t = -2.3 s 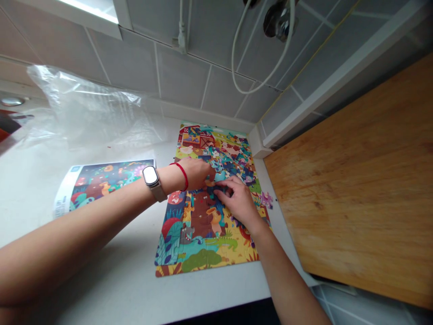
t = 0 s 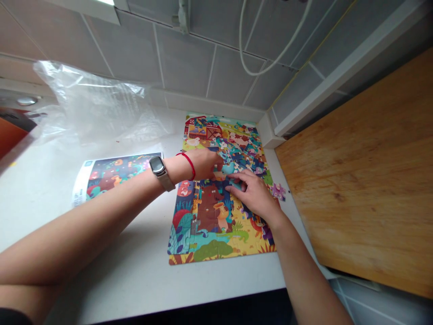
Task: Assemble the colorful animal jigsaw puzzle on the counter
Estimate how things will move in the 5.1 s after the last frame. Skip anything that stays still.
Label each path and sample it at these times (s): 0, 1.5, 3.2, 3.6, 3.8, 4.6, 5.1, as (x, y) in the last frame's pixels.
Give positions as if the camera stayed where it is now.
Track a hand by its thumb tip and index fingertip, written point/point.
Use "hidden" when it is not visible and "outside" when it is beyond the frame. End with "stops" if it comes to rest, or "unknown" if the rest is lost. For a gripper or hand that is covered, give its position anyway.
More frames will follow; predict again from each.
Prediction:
small black clip: hidden hidden outside (171, 236) (186, 211) (180, 211) (178, 220)
right hand: (227, 186)/(226, 177) (227, 183)/(228, 178) (230, 180)/(228, 176) (233, 177)/(230, 175) (232, 177)/(230, 175) (203, 228)/(199, 183) (210, 236)/(201, 188)

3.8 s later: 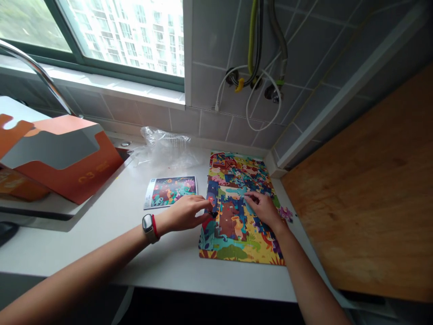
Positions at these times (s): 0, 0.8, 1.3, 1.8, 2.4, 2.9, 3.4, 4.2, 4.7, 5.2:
brown puzzle section with orange seahorse: (230, 219) (230, 219) (230, 221) (231, 221) (232, 227) (231, 228) (230, 224) (229, 217) stops
small black clip: (213, 215) (208, 217) (206, 223) (206, 222) (208, 225) stops
left hand: (210, 213)/(211, 213) (204, 214)/(206, 216) (205, 218)/(204, 220) (205, 217)/(204, 219) (207, 220)/(210, 221) (205, 222)/(209, 223) (205, 221)/(209, 222) (203, 222)/(204, 225) stops
right hand: (245, 196)/(243, 196) (223, 235)/(220, 199) (229, 242)/(222, 203) (232, 214)/(227, 197) (232, 215)/(226, 199) (235, 258)/(221, 208) (234, 254)/(225, 202) (232, 242)/(224, 200) (236, 202)/(226, 196) (230, 216)/(226, 199)

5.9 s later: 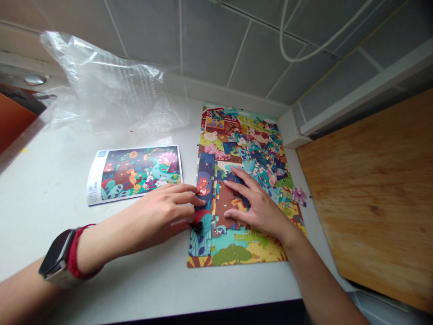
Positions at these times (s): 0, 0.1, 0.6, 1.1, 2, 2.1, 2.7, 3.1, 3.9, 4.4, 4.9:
right hand: (226, 212)/(222, 183) (226, 212)/(222, 183) (223, 198)/(218, 169) (222, 205)/(216, 192) (226, 202)/(223, 174) (227, 202)/(220, 171) (224, 183)/(223, 173) (224, 182)/(223, 173) (219, 180)/(219, 170) (238, 222)/(235, 201) (221, 230)/(219, 202)

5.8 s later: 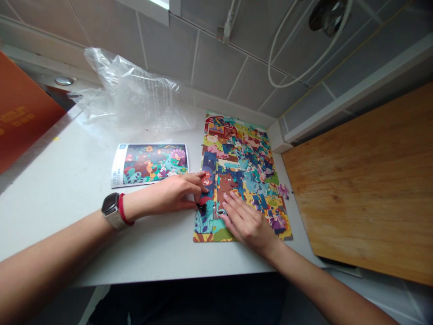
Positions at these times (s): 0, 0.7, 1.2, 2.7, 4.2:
left hand: (195, 204)/(195, 206) (199, 205)/(198, 206) (199, 205)/(198, 206) (200, 206)/(203, 206) (200, 205)/(205, 205)
right hand: (225, 215)/(221, 204) (223, 214)/(219, 201) (228, 195)/(220, 188) (229, 190)/(226, 174) (223, 188)/(217, 173)

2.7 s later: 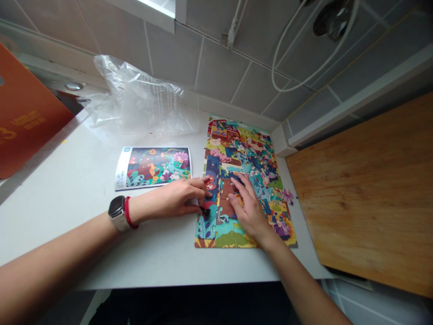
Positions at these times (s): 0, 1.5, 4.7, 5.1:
right hand: (231, 194)/(229, 178) (226, 192)/(220, 177) (279, 213)/(256, 207) (275, 211)/(255, 209)

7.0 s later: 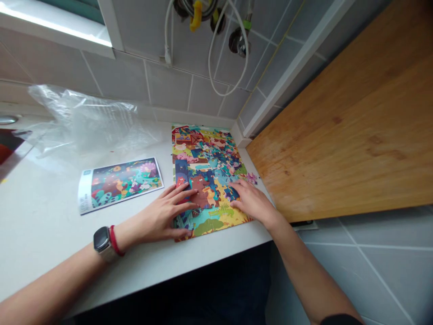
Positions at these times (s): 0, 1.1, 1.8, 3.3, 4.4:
dark blue puzzle piece: (231, 193) (210, 214) (214, 208) hidden hidden
right hand: (232, 202)/(226, 184) (218, 208)/(217, 194) (210, 218)/(214, 198) (211, 163)/(206, 156) (214, 164)/(212, 156)

